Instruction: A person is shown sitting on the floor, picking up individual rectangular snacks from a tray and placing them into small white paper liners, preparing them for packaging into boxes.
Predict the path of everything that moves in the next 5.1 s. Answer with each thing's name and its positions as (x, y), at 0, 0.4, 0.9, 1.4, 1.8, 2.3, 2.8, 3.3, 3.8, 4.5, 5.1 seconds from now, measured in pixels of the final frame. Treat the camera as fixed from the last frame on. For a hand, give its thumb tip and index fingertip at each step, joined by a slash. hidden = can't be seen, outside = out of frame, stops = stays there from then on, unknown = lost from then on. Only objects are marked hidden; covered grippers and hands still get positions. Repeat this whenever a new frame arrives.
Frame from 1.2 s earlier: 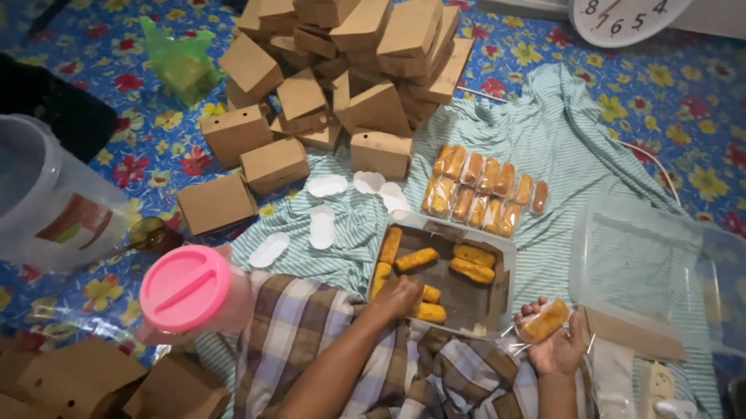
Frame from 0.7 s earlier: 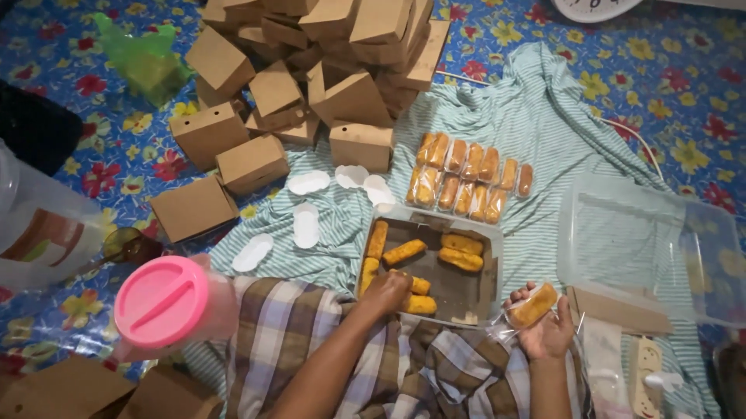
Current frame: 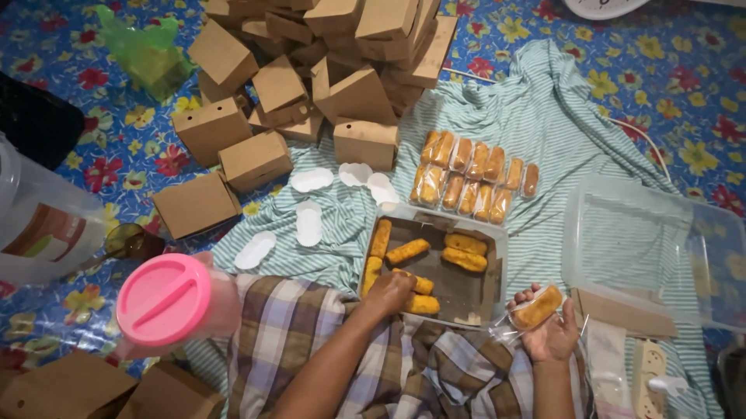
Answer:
golden snack in clear plastic wrapper: (536, 310) (536, 309) (538, 309) (537, 308) (537, 309) (538, 308) (540, 307) (495, 280) (481, 273) (491, 283) (478, 265)
left hand: (408, 291)/(409, 285) (408, 291)/(409, 287) (410, 291)/(410, 286) (410, 290)/(409, 286) (408, 291)/(408, 287) (415, 280)/(409, 281) (417, 277)/(411, 278) (435, 276)/(436, 273) (442, 280)/(444, 279) (426, 262)/(428, 265) (448, 295)/(448, 257)
right hand: (571, 300)/(535, 287) (572, 299)/(536, 288) (571, 299)/(535, 287) (571, 298)/(535, 286) (571, 298)/(536, 286) (573, 298)/(537, 282) (574, 297)/(538, 281) (529, 272)/(493, 255) (517, 264)/(484, 247) (532, 280)/(497, 261) (516, 259)/(487, 240)

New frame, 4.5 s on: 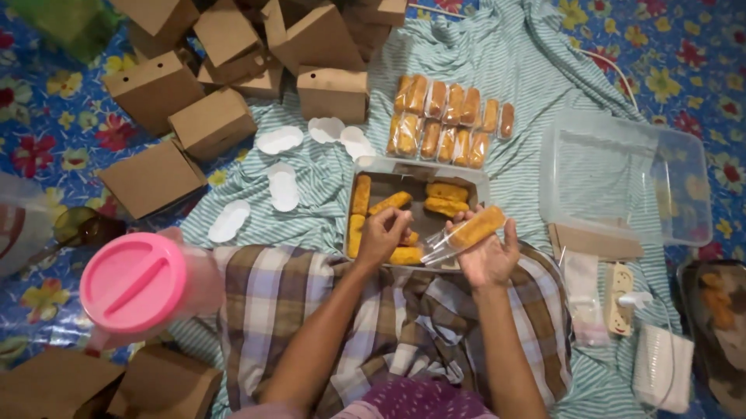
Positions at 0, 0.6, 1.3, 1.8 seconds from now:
golden snack in clear plastic wrapper: (473, 229) (461, 212) (463, 211) (455, 213)
left hand: (407, 215)/(410, 218) (434, 245)/(430, 207) (420, 232)/(425, 211) (422, 224)/(422, 220)
right hand: (513, 222)/(477, 206) (497, 202)/(467, 186) (498, 205)/(468, 188) (488, 203)/(461, 193)

